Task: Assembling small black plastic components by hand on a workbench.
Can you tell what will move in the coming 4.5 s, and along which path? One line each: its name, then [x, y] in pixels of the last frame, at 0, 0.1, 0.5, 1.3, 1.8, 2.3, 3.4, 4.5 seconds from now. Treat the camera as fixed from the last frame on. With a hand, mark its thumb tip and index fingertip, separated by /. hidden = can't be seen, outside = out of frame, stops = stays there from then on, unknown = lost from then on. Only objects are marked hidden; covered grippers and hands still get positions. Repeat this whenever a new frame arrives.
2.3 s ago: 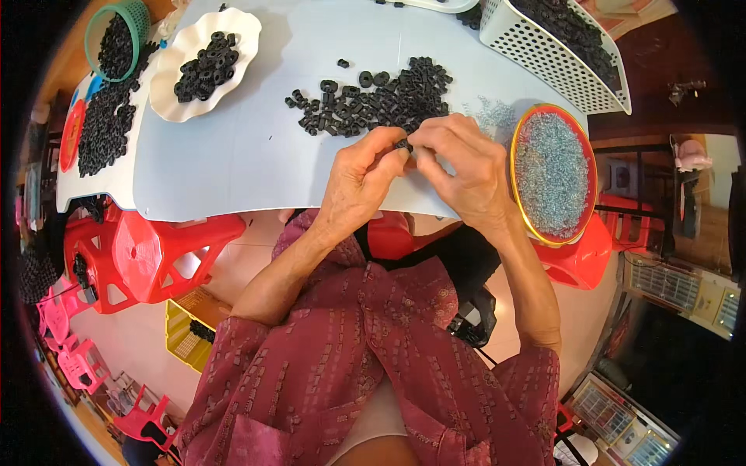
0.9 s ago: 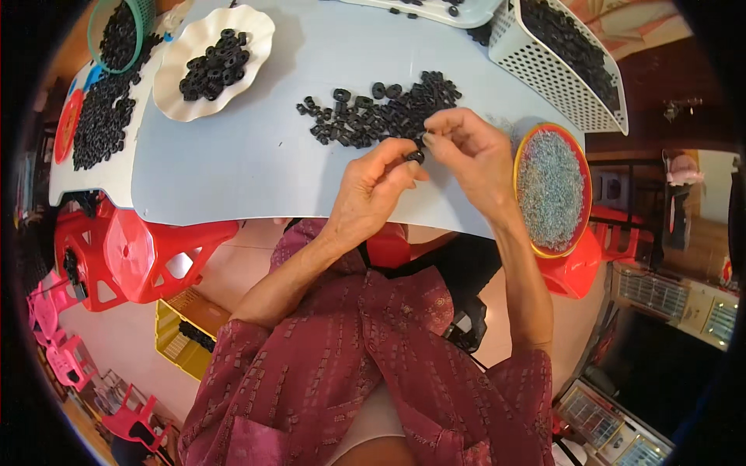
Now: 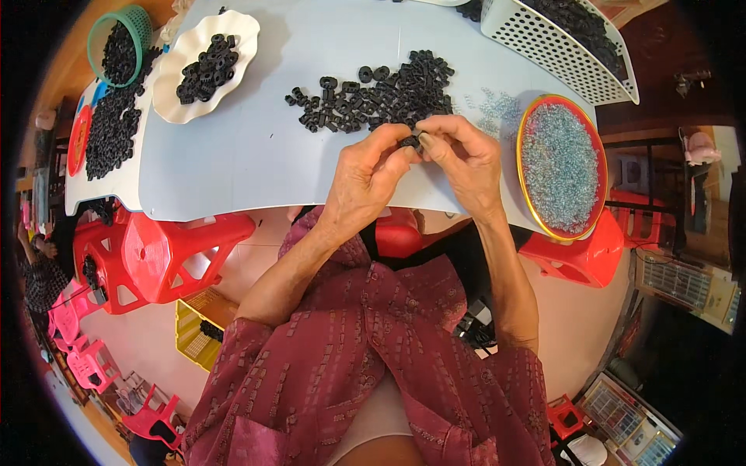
black oval plastic housing: [410, 142] [411, 141] [414, 143] [413, 135] [420, 132] [412, 126] [413, 138] hidden
left hand: [408, 152]/[409, 140] [411, 152]/[412, 139] [412, 152]/[416, 142] [412, 147]/[417, 141] [414, 138]/[421, 136] [403, 127]/[416, 129] [400, 131]/[413, 145] [416, 163]/[419, 179]
right hand: [426, 140]/[420, 130] [427, 139]/[421, 129] [430, 138]/[425, 127] [428, 137]/[422, 128] [431, 134]/[429, 123] [427, 140]/[418, 114] [405, 155]/[415, 124] outside

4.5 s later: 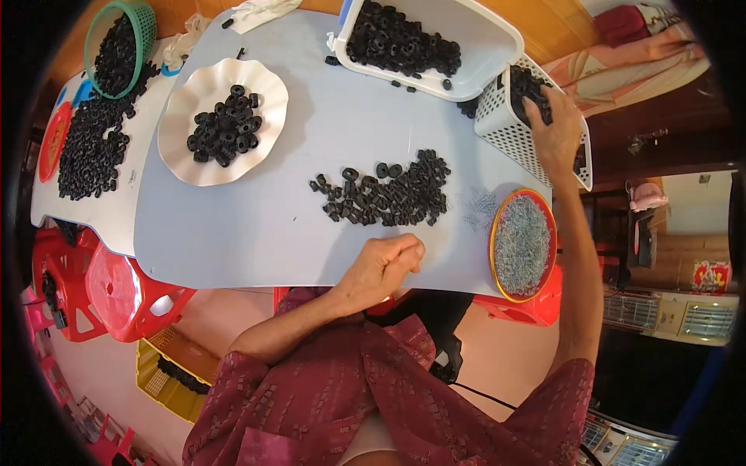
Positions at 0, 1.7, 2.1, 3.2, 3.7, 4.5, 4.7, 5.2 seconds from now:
handful of black plastic housings: [390, 49] [373, 45] [374, 50] [370, 85] [370, 85] hidden hidden hidden
handful of black plastic housings: hidden hidden hidden [429, 49] [429, 49] [417, 61] [403, 62] [393, 104]
left hand: [416, 252]/[414, 263] [420, 276]/[425, 269] unknown
right hand: [527, 101]/[539, 90] [376, 52]/[384, 39] [363, 59]/[371, 39] [408, 71]/[413, 65] [385, 110]/[391, 104] [428, 39]/[434, 38] [410, 44]/[416, 50] [392, 94]/[398, 90]

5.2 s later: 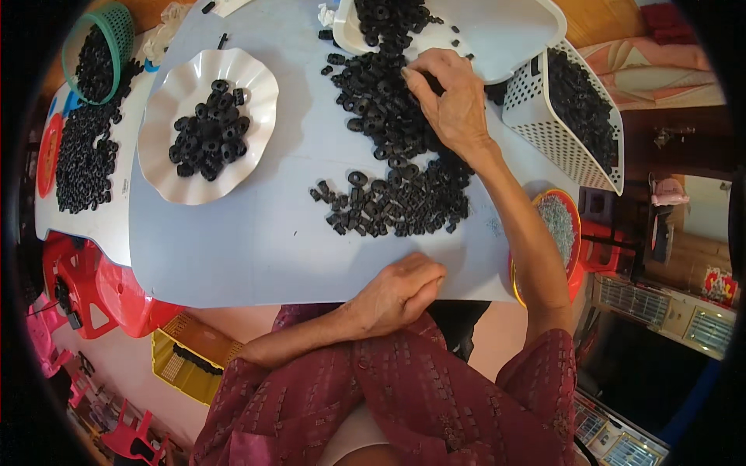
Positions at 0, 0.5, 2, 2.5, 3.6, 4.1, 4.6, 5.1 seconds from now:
handful of black plastic housings: [410, 89] [422, 116] hidden hidden hidden hidden hidden hidden
black oval plastic housing: hidden hidden [451, 125] hidden [437, 240] [437, 253] [433, 250] [435, 246]
left hand: [433, 284]/[440, 277] [429, 273]/[431, 270] [431, 268]/[431, 264] [423, 244]/[429, 241] [431, 251]/[429, 237] [430, 258]/[435, 249] [429, 256]/[432, 248] [429, 250]/[434, 243]
right hand: [408, 77]/[416, 72] [447, 126]/[442, 116] [452, 135]/[451, 117] [453, 207]/[438, 195] [446, 247]/[444, 233] [448, 254]/[443, 248] [484, 189]/[483, 176] [453, 234]/[453, 225]

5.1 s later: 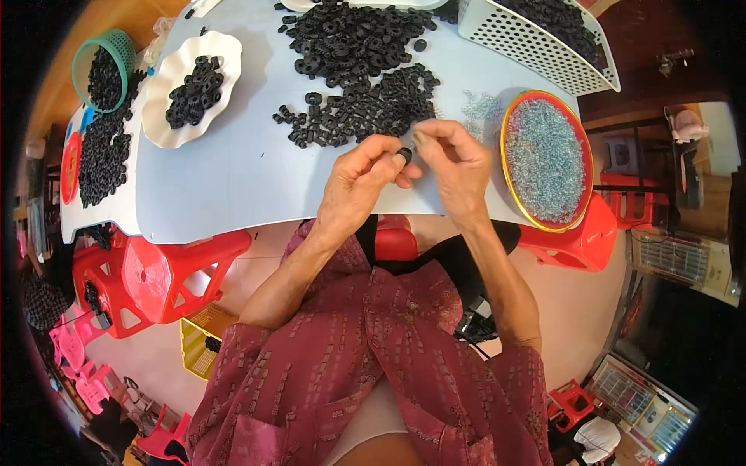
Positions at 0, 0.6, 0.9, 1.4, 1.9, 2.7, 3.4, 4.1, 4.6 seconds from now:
tiny metal spring: [415, 136] [405, 148] hidden hidden hidden hidden hidden hidden hidden
small black plastic plunger: hidden hidden hidden hidden [422, 80] [417, 113] [411, 151] [412, 154] [415, 156]
left hand: [396, 158]/[404, 154] [397, 160]/[405, 160] [394, 167]/[399, 166] [405, 175]/[406, 168] [406, 175]/[407, 168] [396, 163]/[402, 156] [400, 163]/[404, 161] [401, 163]/[405, 162] [404, 162]/[413, 168]
right hand: [419, 138]/[417, 128] [412, 147]/[408, 148] [445, 105]/[437, 99] [437, 86]/[431, 77] [430, 86]/[429, 76] [416, 150]/[406, 142] [421, 155]/[411, 145] [419, 158]/[413, 149] [423, 161]/[418, 152]

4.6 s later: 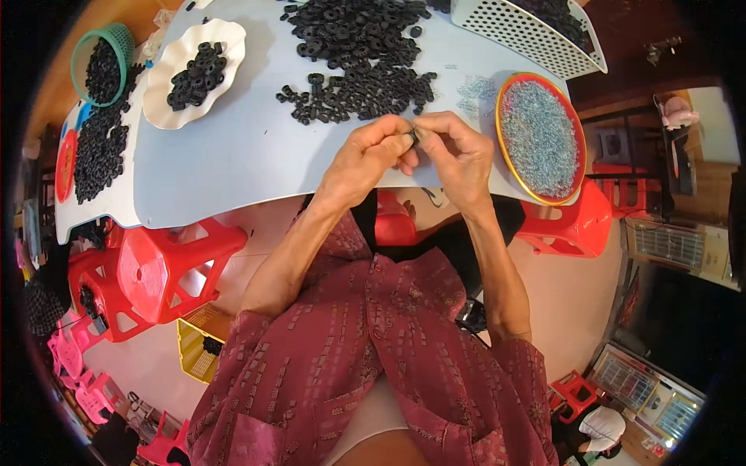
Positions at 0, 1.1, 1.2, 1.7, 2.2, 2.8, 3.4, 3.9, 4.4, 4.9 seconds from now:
small black plastic plunger: [415, 132] [423, 136] [423, 137] [424, 141] [426, 135] [422, 134] [446, 162] [439, 161] [442, 131] [431, 128]
left hand: [405, 137]/[413, 144] [411, 144]/[414, 147] [411, 145]/[415, 147] [412, 147]/[415, 150] [415, 140]/[416, 147] [415, 141]/[421, 144] [412, 122]/[422, 122] [418, 138]/[422, 125] [415, 139]/[420, 130] [417, 136]/[425, 133]
right hand: [423, 135]/[418, 127] [429, 138]/[427, 127] [429, 139]/[427, 128] [433, 143]/[425, 134] [435, 140]/[432, 129] [430, 146]/[427, 125] [453, 130]/[451, 107] [443, 169]/[441, 155] [449, 134]/[440, 123] [440, 133]/[430, 123]

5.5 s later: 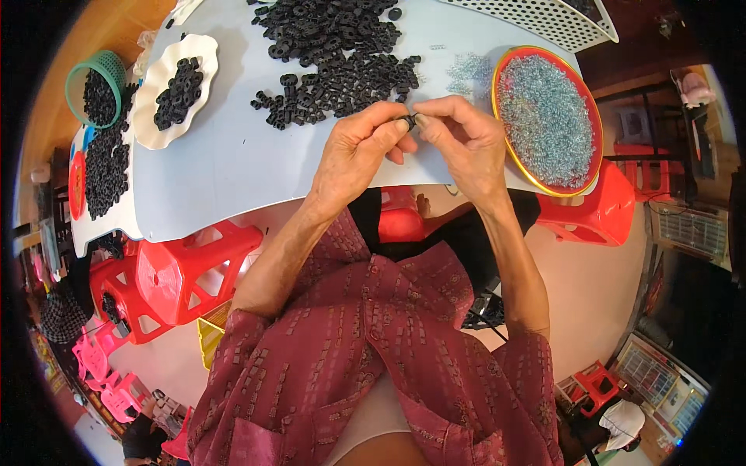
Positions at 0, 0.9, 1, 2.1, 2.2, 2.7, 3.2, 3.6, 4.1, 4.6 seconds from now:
black oval plastic housing: [407, 121] [413, 114] [406, 110] [412, 123] [408, 126] [404, 127] [413, 126] [410, 127] [413, 122] outside
left hand: [401, 124]/[412, 121] [403, 119]/[411, 113] [397, 114]/[407, 116] [404, 117]/[416, 131] [401, 120]/[416, 126] [401, 115]/[420, 121] [407, 119]/[417, 138] [399, 119]/[410, 137] [403, 111]/[418, 133] [364, 118]/[387, 139]
right hand: [421, 122]/[415, 111] [424, 121]/[418, 107] [415, 128]/[412, 103] [402, 140]/[416, 102] [401, 143]/[412, 103] [399, 142]/[413, 102] [404, 140]/[415, 106] [404, 137]/[414, 104] [405, 135]/[414, 108] outside

